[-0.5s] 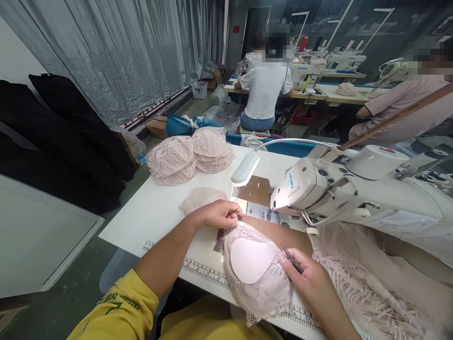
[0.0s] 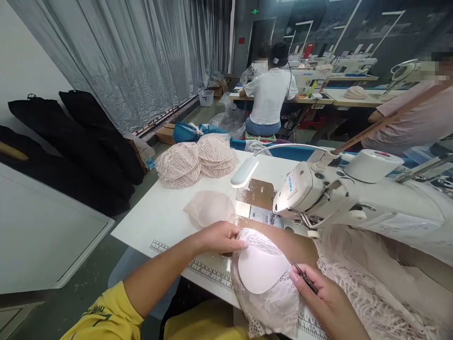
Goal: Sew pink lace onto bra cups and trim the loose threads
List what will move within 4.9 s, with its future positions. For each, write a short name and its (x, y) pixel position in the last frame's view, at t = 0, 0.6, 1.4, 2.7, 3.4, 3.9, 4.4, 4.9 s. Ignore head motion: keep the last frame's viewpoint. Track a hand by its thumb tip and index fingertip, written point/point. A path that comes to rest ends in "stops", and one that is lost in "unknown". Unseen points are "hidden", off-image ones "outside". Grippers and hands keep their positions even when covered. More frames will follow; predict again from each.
pink lace bra with padded cups: (256, 264) (251, 267) (247, 267) (262, 262) stops
black thread snips: (306, 279) (291, 261) (262, 245) hidden hidden hidden (276, 241) (263, 234)
left hand: (247, 246)/(232, 248) (266, 252)/(265, 250) (265, 252)/(256, 256) (255, 239)/(254, 226) (260, 238)/(260, 239) stops
right hand: (292, 271)/(291, 281) (296, 265)/(284, 257) (265, 248)/(259, 248) (258, 232)/(261, 245) (273, 237)/(266, 233) (270, 238)/(264, 235) (268, 240)/(263, 236) (266, 236)/(260, 236)

